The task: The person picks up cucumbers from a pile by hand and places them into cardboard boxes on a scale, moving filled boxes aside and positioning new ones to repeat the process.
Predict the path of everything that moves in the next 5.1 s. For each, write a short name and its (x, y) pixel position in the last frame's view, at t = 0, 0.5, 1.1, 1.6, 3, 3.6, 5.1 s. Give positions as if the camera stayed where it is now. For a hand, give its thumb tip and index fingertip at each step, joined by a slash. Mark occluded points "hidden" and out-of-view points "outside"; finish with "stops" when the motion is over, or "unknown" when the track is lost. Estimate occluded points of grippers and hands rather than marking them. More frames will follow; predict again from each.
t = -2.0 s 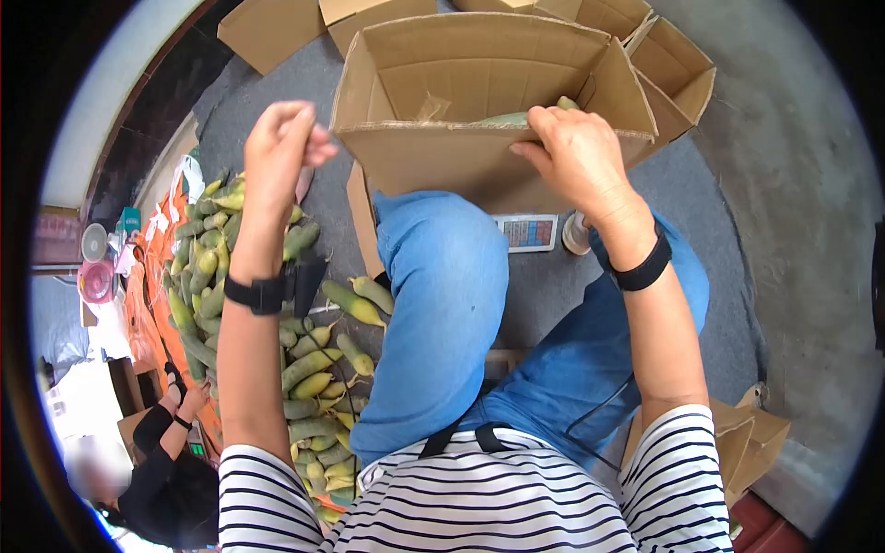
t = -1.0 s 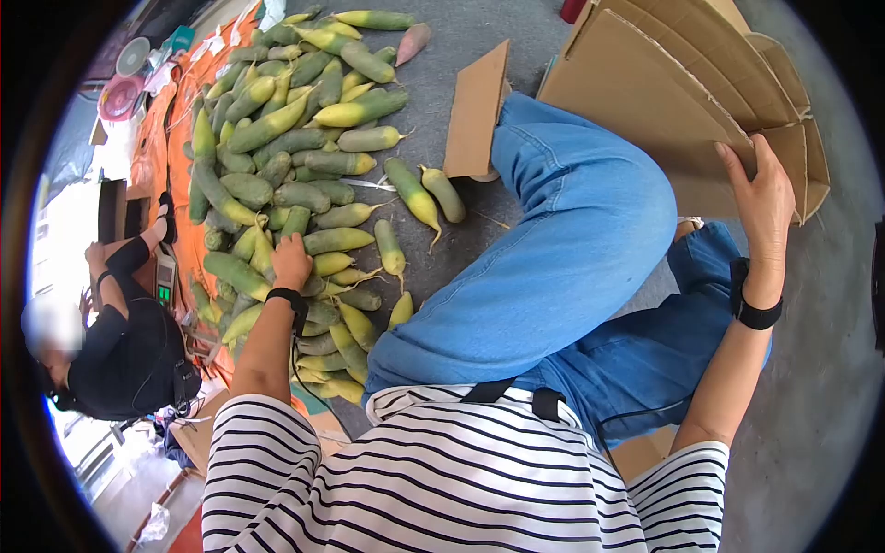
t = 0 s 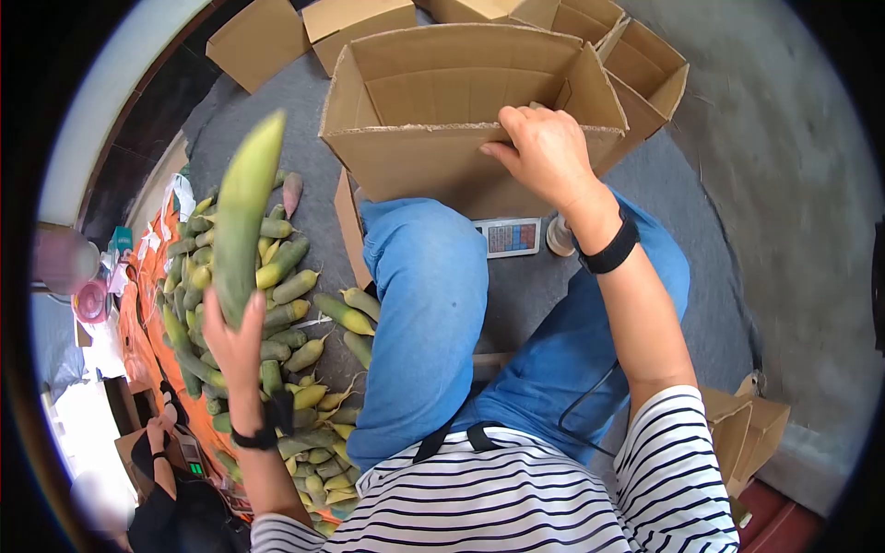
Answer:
long green-yellow cucumber: (246, 214) (482, 92) stops
yellow-tipped green cucumber: hidden hidden (238, 423) (259, 392) (297, 341) (297, 341) (279, 288)
left hand: (253, 293)/(235, 281) (307, 253)/(294, 238) (278, 422)/(267, 424) (286, 398)/(264, 401) (368, 385)/(368, 379) (336, 361)/(334, 357) (289, 332)/(276, 318)
right hand: (490, 146)/(518, 135) (491, 141)/(520, 133) (477, 141)/(510, 121) (483, 140)/(508, 123) (481, 144)/(513, 132) (473, 122)/(499, 111) (480, 145)/(502, 127)

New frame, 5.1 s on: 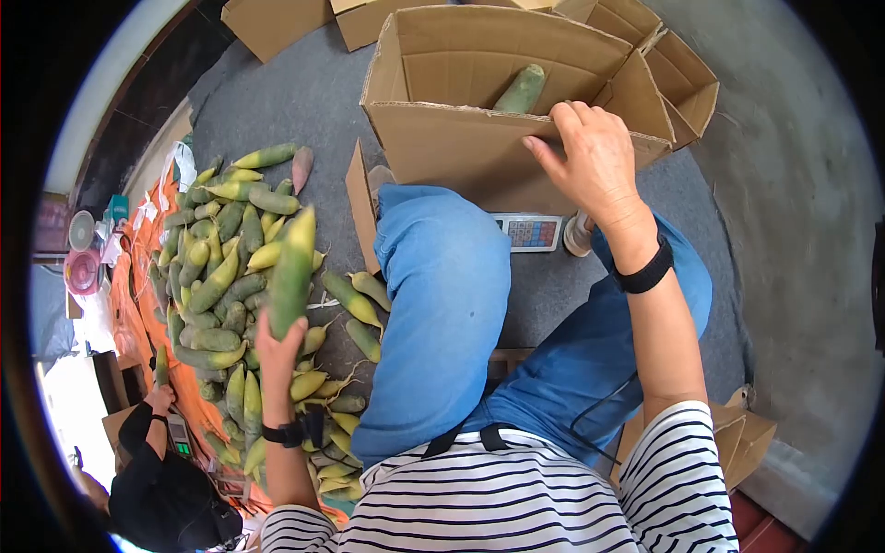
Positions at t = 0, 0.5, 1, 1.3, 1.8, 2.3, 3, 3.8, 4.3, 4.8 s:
yellow-tipped green cucumber: (292, 272) (504, 92) hidden hidden hidden hidden hidden hidden hidden hidden
left hand: (300, 321)/(285, 304) (433, 108)/(429, 65) (421, 382)/(389, 329) unknown
right hand: (536, 142)/(562, 127) (544, 146)/(566, 134) (552, 123)/(570, 109) (561, 112)/(579, 105) (573, 118)/(586, 114) (595, 123)/(603, 108) (650, 283)/(661, 262) (667, 277)/(679, 258) (642, 273)/(646, 257) (613, 300)/(615, 273)

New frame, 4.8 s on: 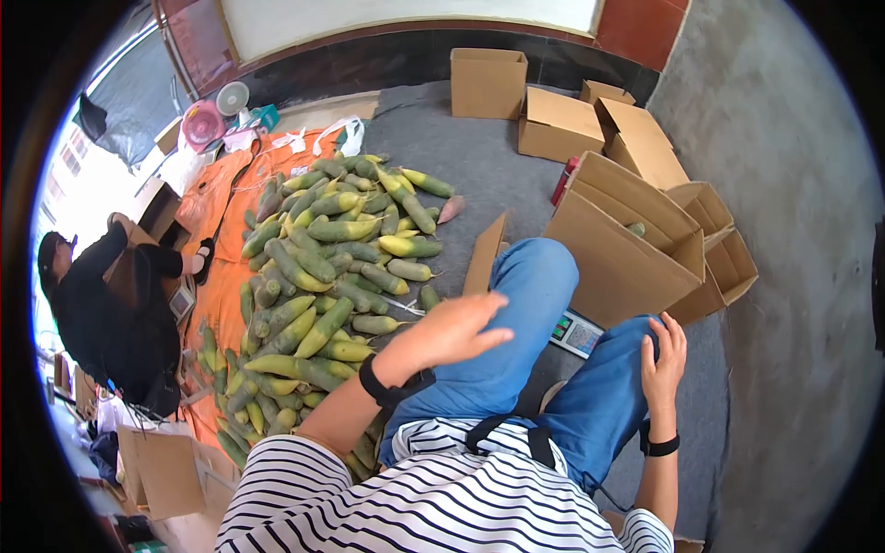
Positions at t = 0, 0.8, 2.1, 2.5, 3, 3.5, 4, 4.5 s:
wide open cardboard box: (625, 238) (623, 244) (607, 250) (678, 397) (690, 479) stops
cardboard box with cucumbers: (685, 535) (685, 535) (685, 535) (685, 535) (685, 535) outside outside outside
long green-yellow cucumber: (635, 229) (635, 229) (628, 249) (692, 388) (705, 479) stops
left hand: (507, 338)/(503, 302) (628, 162)/(609, 146) (578, 183)/(572, 188) (713, 332)/(702, 327) (679, 305)/(675, 301) (572, 282)/(580, 266) stops
right hand: (649, 338)/(654, 324) (730, 454)/(724, 428) (705, 282)/(707, 292) (747, 440)/(743, 451) (740, 481)/(746, 476) (631, 506)/(633, 506) (601, 540)/(603, 541) outside

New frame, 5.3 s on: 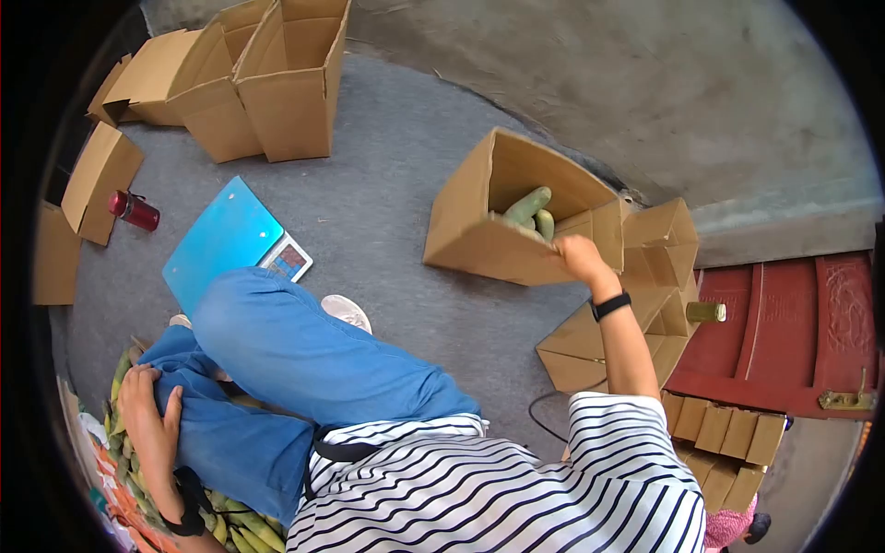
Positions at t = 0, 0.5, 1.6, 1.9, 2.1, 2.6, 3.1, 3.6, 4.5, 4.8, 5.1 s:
wide open cardboard box: (523, 214) (550, 297) (585, 299) (535, 320) (535, 320) (535, 320) (535, 320) (535, 320) (535, 320) hidden hidden
tall open cardboard box: (293, 80) (293, 80) (293, 80) (293, 80) (293, 80) (305, 106) (396, 207) (409, 188) (169, 215) stops
long green-yellow cucumber: (527, 207) (533, 286) hidden hidden hidden hidden hidden hidden hidden hidden hidden
left hand: (168, 393)/(150, 377) (169, 389)/(152, 374) (170, 415)/(147, 395) (166, 409)/(143, 391) (164, 408)/(142, 393) (157, 410)/(136, 393) (157, 423)/(138, 413) (161, 427)/(141, 419) (194, 460)/(136, 447) (230, 505)/(183, 481) (251, 514)/(228, 503)
right hand: (550, 260)/(555, 255) (615, 338)/(609, 330) (534, 300)/(535, 294) (391, 155)/(387, 142) (299, 88)/(294, 63) (298, 128)/(305, 121) (363, 267)/(351, 226) (439, 260)/(430, 258) (146, 266)/(145, 250) (143, 275)/(140, 257) (134, 283)/(120, 267)

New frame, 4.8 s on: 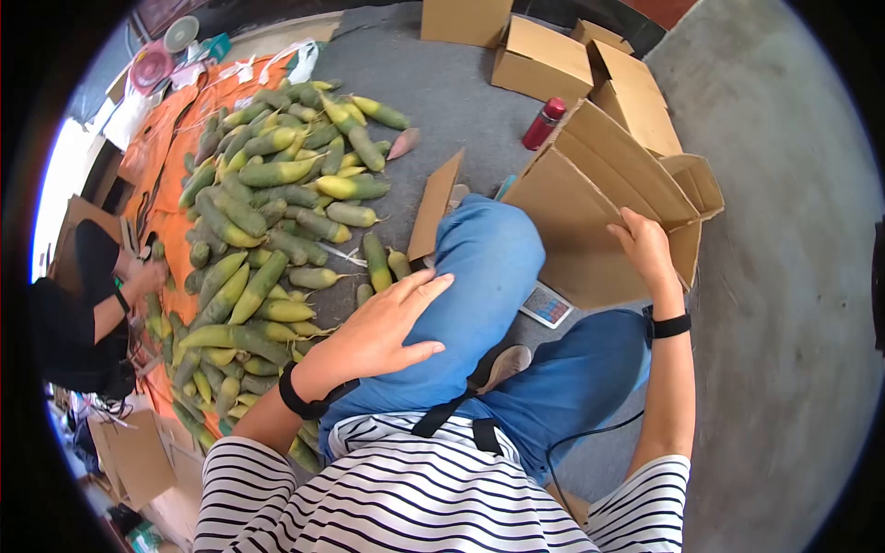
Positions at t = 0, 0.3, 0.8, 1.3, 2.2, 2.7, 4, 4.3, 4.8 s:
thick green cucumber: (259, 286) (259, 286) (259, 286) (268, 272) (275, 257) (595, 85) hidden hidden hidden
long curved cucumber: (228, 337) (228, 337) (228, 337) (228, 337) (228, 337) (228, 337) (228, 337) (228, 337) (250, 330)
left hand: (441, 350)/(448, 281) (367, 341)/(363, 306) (314, 356)/(303, 344) (264, 290)/(261, 275) (281, 277)/(267, 250) (606, 125)/(605, 93) (297, 325)/(287, 320) (265, 351)/(259, 363) (278, 328)/(279, 332)
right hand: (612, 228)/(623, 222) (622, 230)/(629, 211) (652, 280)/(658, 256) (645, 267)/(651, 241) (623, 229)/(632, 225) (621, 235)/(631, 235) (611, 230)/(621, 224) stops

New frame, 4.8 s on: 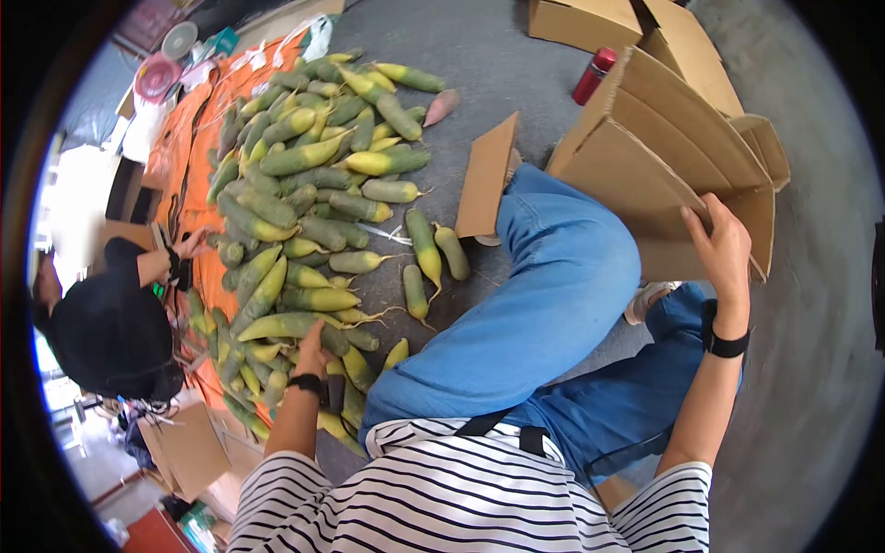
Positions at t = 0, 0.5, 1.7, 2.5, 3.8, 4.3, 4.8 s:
long curved cucumber: (290, 326) (422, 170) hidden hidden hidden hidden hidden
left hand: (321, 319)/(323, 322) (416, 269)/(401, 229) (595, 246)/(590, 197) (367, 360)/(356, 342) (357, 380)/(336, 372) (360, 377)/(342, 369) (354, 385)/(332, 380)
right hand: (690, 209)/(703, 208) (691, 217)/(708, 223) (687, 219)/(708, 228) (678, 208)/(703, 216) (683, 212)/(707, 210) (698, 232)/(718, 210) (701, 224)/(718, 222)

